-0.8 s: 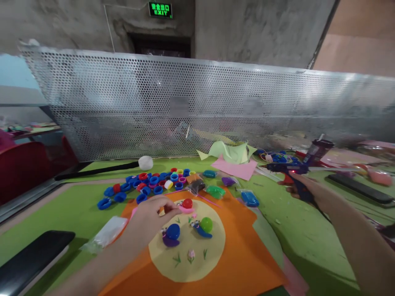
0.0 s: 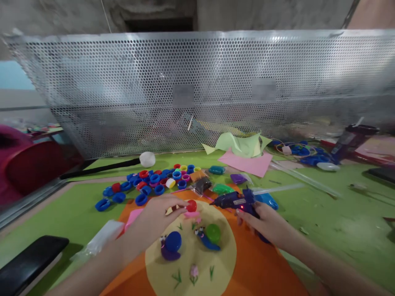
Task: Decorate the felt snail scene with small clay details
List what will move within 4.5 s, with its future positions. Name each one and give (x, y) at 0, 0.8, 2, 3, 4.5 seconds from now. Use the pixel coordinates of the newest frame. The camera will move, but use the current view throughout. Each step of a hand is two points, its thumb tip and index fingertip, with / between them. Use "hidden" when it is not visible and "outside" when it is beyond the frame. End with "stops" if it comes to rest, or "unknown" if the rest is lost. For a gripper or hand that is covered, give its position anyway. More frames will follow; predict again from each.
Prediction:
right hand: (236, 212)/(241, 222) (235, 216)/(244, 223) (236, 216)/(244, 221) (235, 215)/(242, 220) (236, 209)/(236, 201)

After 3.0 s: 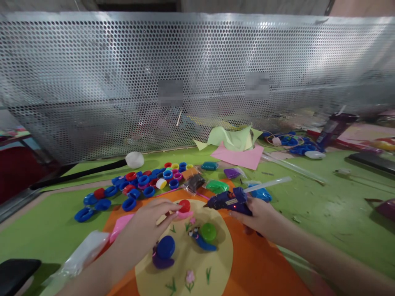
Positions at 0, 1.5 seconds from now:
right hand: (230, 212)/(238, 216) (231, 206)/(230, 198)

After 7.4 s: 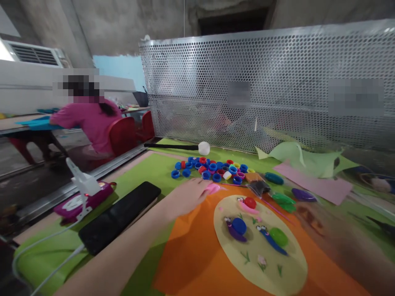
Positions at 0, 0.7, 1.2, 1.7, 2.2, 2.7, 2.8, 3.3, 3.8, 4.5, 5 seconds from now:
bag of pink clay: (212, 188) (216, 175) (221, 165) (213, 173) stops
bag of white clay: hidden (181, 207) (181, 203) (181, 200) (181, 196) stops
left hand: (206, 190)/(210, 185) (200, 198)/(198, 187) (203, 204)/(202, 200) (200, 197)/(207, 194) (231, 208)/(238, 206) (232, 210)/(239, 197) (229, 206)/(235, 194) (216, 199)/(217, 192) (245, 225)/(246, 208) (241, 219)/(248, 209) (242, 222)/(250, 209)
right hand: (292, 214)/(288, 209) (226, 176)/(230, 177) (226, 171)/(228, 167) (230, 175)/(225, 166) (234, 212)/(229, 215) (244, 208)/(238, 208) (245, 208)/(241, 209) (242, 208)/(250, 210) (244, 219)/(231, 195) (249, 209)/(244, 177) (268, 192)/(262, 167)

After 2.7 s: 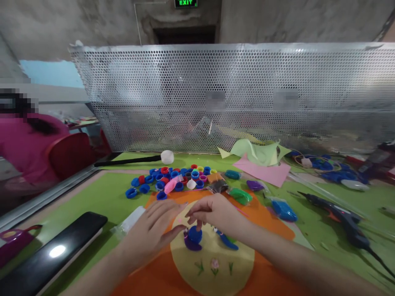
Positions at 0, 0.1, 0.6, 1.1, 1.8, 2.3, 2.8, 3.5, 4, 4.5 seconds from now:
left hand: (180, 225)/(185, 209) (179, 221)/(184, 206) (172, 214)/(173, 205) (189, 240)/(189, 220) (184, 234)/(191, 221) (188, 237)/(194, 220) (186, 237)/(196, 222) (191, 237)/(185, 238) (193, 241)/(196, 238) (168, 210)/(166, 226)
right hand: (194, 218)/(186, 221) (195, 218)/(189, 221) (193, 219)/(199, 218) (195, 230)/(183, 207) (196, 219)/(196, 185) (211, 197)/(208, 172) (244, 219)/(235, 208) (252, 219)/(241, 213) (247, 227)/(235, 218) (248, 216)/(241, 211)

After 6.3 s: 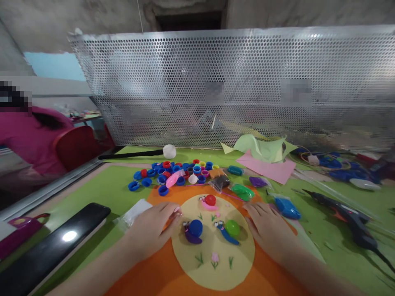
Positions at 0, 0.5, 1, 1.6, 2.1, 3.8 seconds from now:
left hand: (178, 212)/(177, 218) (180, 217)/(174, 228) (180, 217)/(179, 223) (175, 217)/(179, 223) (182, 228)/(177, 234) (121, 222)/(138, 213)

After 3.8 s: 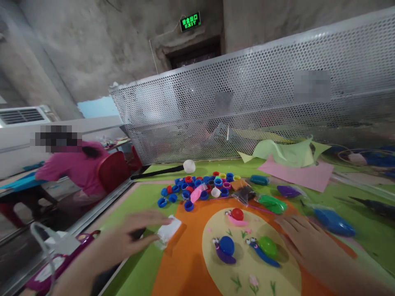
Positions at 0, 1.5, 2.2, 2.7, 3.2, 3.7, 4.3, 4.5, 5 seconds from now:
bag of pink clay: (197, 193) (197, 193) (197, 193) (197, 193) (197, 193) (197, 193) (197, 193) (197, 193) (203, 186)
bag of white clay: (169, 230) (187, 218) (180, 213) (180, 221) (180, 221) (180, 221) (174, 212) (175, 216) (168, 214)
left hand: (159, 237)/(172, 228) (176, 219)/(177, 217) (170, 209)/(168, 204) (175, 214)/(173, 214) (175, 213)/(171, 215) (174, 214)/(174, 215) (177, 216)/(171, 221) (190, 213)/(185, 210) (207, 191)/(207, 180)

